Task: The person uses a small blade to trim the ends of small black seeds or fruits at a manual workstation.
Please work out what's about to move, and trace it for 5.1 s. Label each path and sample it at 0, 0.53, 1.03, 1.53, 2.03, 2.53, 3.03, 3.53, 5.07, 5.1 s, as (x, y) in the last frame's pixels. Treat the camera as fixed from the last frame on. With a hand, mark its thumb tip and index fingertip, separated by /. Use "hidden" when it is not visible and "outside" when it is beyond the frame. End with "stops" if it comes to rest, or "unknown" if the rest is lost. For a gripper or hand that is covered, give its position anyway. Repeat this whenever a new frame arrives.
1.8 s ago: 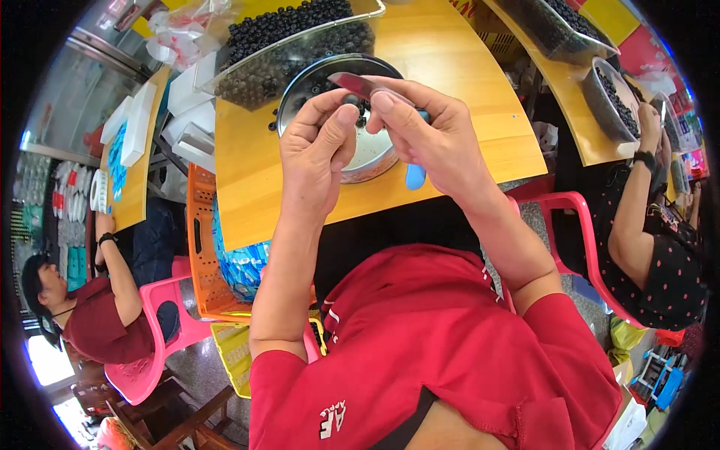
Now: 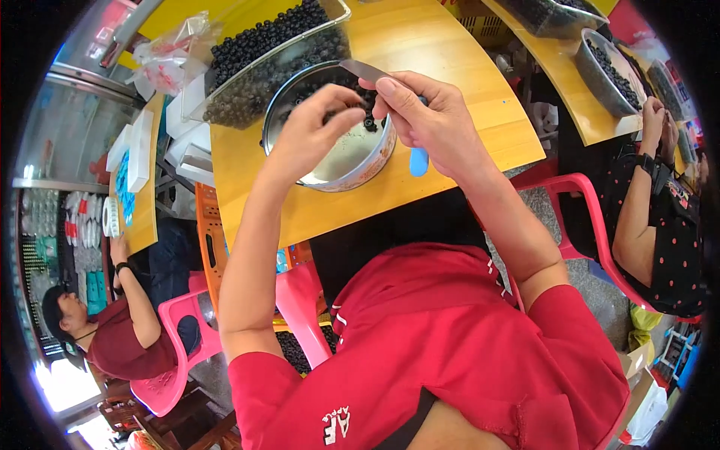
small knife with blue handle: (399, 92) (385, 90) (380, 86) (375, 88) (360, 103) (362, 111) (366, 109) (368, 109) (390, 92) (388, 92)
handful of black round seeds: (335, 114) (327, 114) (324, 117) (319, 118) (314, 119) (313, 122) (316, 119) (317, 120) stops
left hand: (361, 113)/(361, 103) (351, 112)/(347, 88) (349, 108)/(350, 92) (331, 112)/(335, 92) (320, 115)/(323, 102) (318, 119)/(323, 106) (318, 119)/(321, 102) (318, 121)/(324, 102) (325, 129)/(316, 120) (324, 128)/(315, 120)
right hand: (384, 86)/(367, 85) (360, 89)/(348, 80) (348, 90)/(345, 78) (340, 99)/(336, 78) (339, 104)/(325, 87) (342, 109)/(327, 97) (345, 106)/(326, 100) (349, 109)/(334, 107) (368, 91)/(351, 93) (368, 91)/(351, 93)

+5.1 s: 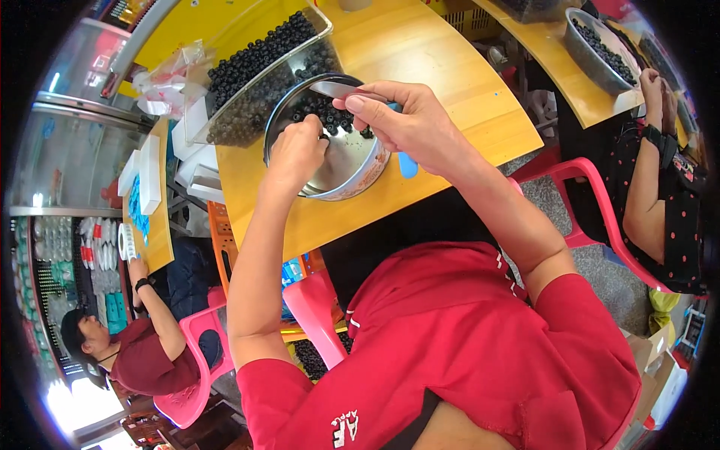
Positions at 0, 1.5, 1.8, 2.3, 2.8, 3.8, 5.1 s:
small knife with blue handle: (374, 100) (354, 103) (351, 110) (352, 117) (353, 122) (363, 107) (378, 85)
handful of black round seeds: (319, 135) (309, 130) (313, 137) (316, 152) (315, 172) (265, 351) hidden
left hand: (323, 141)/(313, 134) (318, 131)/(317, 111) (316, 142)/(317, 120) (309, 139)/(317, 124) (305, 137)/(318, 128) (260, 339)/(265, 332) (338, 127)/(344, 114)
right hand: (353, 103)/(339, 106) (327, 111)/(321, 104) (321, 122)/(316, 112) (331, 119)/(315, 113) (335, 125)/(317, 116) (353, 97)/(337, 92) (370, 81)/(359, 91)

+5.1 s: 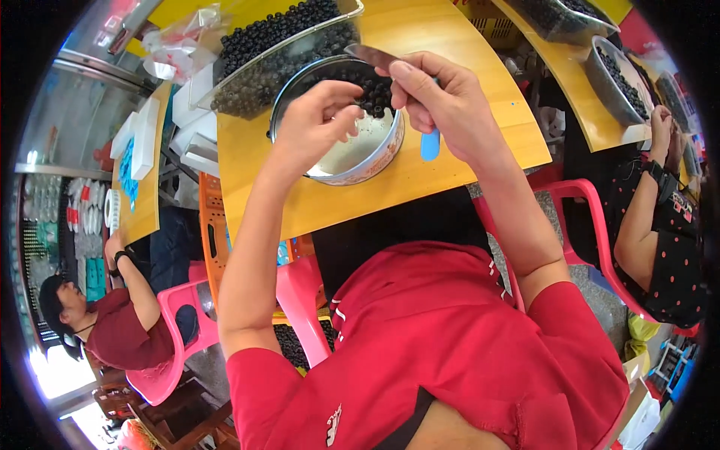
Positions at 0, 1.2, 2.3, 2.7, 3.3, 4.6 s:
small knife with blue handle: (407, 73) (388, 96) (399, 87) (411, 75) (400, 83) (385, 97)
left hand: (355, 109)/(361, 97) (353, 116)/(356, 97) (311, 100)/(324, 89) (355, 107)/(351, 100) (361, 104)/(354, 87) (337, 110)/(338, 95)
right hand: (400, 68)/(386, 75) (366, 99)/(359, 101) (385, 78)/(364, 82) (403, 64)/(380, 68) (384, 75)/(364, 77) (374, 94)/(351, 79)

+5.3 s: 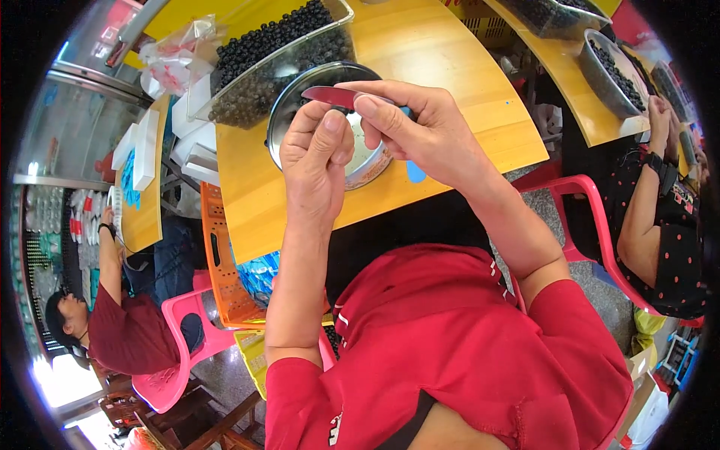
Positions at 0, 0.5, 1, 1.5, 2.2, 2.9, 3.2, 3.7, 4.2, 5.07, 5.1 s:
small knife with blue handle: (374, 105) (374, 113) (395, 83) (398, 78) (396, 86) (376, 109) (374, 107) (375, 107) (414, 70) (395, 94) (395, 95)
handful of black round seeds: (338, 111) (336, 123) (300, 121) (319, 113) (325, 131) (329, 114) (330, 114) (333, 118) hidden hidden hidden
left hand: (329, 116)/(334, 101) (326, 127)/(331, 115) (294, 95)/(311, 90) (341, 121)/(334, 113) (362, 109)/(351, 92) (327, 116)/(332, 101) (327, 118)/(328, 105) (327, 126)/(329, 108) (329, 86)/(345, 92) (362, 124)/(359, 114) (361, 125)/(359, 115)
right hand: (363, 103)/(340, 89) (361, 111)/(341, 107) (379, 75)/(356, 81) (382, 71)/(362, 77) (372, 85)/(353, 79) (367, 102)/(340, 92) (367, 101)/(339, 94) (365, 104)/(345, 101) (408, 55)/(382, 54) (366, 90)/(360, 86) (364, 92)/(358, 88)

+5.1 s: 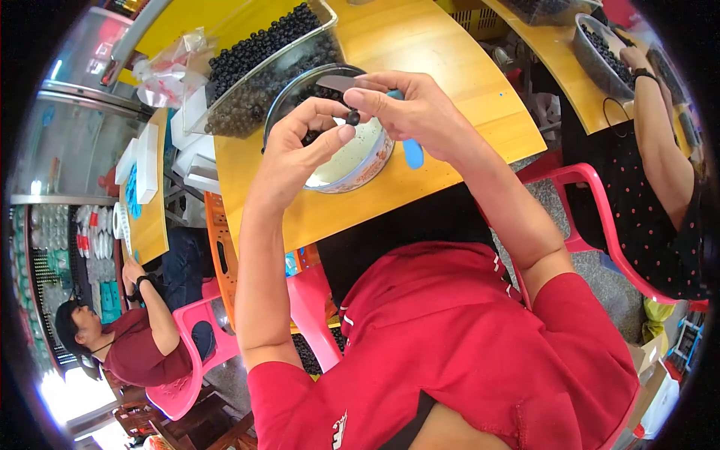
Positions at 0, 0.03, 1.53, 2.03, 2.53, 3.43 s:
small knife with blue handle: (384, 96) (383, 96) (374, 97) (376, 98) (375, 98) (359, 111)
handful of black round seeds: (332, 126) (331, 126) (324, 112) (320, 133) (322, 134) (322, 126)
left hand: (352, 128)/(349, 118) (351, 130)/(349, 119) (328, 117)/(327, 98) (349, 123)/(342, 105) (349, 132)/(342, 112) (310, 132)/(318, 118)
right hand: (352, 94)/(349, 89) (351, 97)/(347, 91) (348, 108)/(341, 87) (348, 100)/(339, 86) (349, 107)/(336, 93) (350, 112)/(330, 102)

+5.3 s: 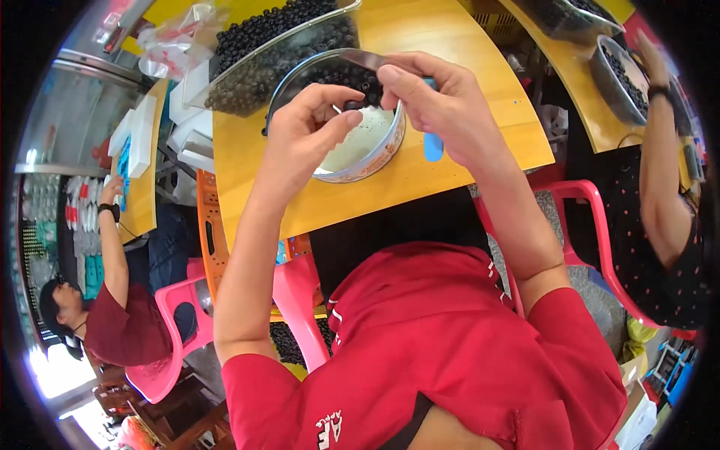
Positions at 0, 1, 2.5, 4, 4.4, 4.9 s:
small knife with blue handle: (407, 75) (389, 94) (381, 117) (373, 111) (375, 112) (405, 87)
small black round seed: (352, 107) (354, 121) (339, 128) (336, 115) (338, 120) (320, 109)
left hand: (357, 117)/(356, 103) (356, 131)/(352, 106) (346, 141)/(337, 116) (331, 121)/(332, 107) (332, 129)/(330, 112) (312, 107)/(328, 95)
right hand: (389, 73)/(376, 67) (361, 104)/(348, 90) (363, 111)/(344, 108) (356, 112)/(338, 91) (359, 111)/(340, 101) (389, 78)/(372, 82)

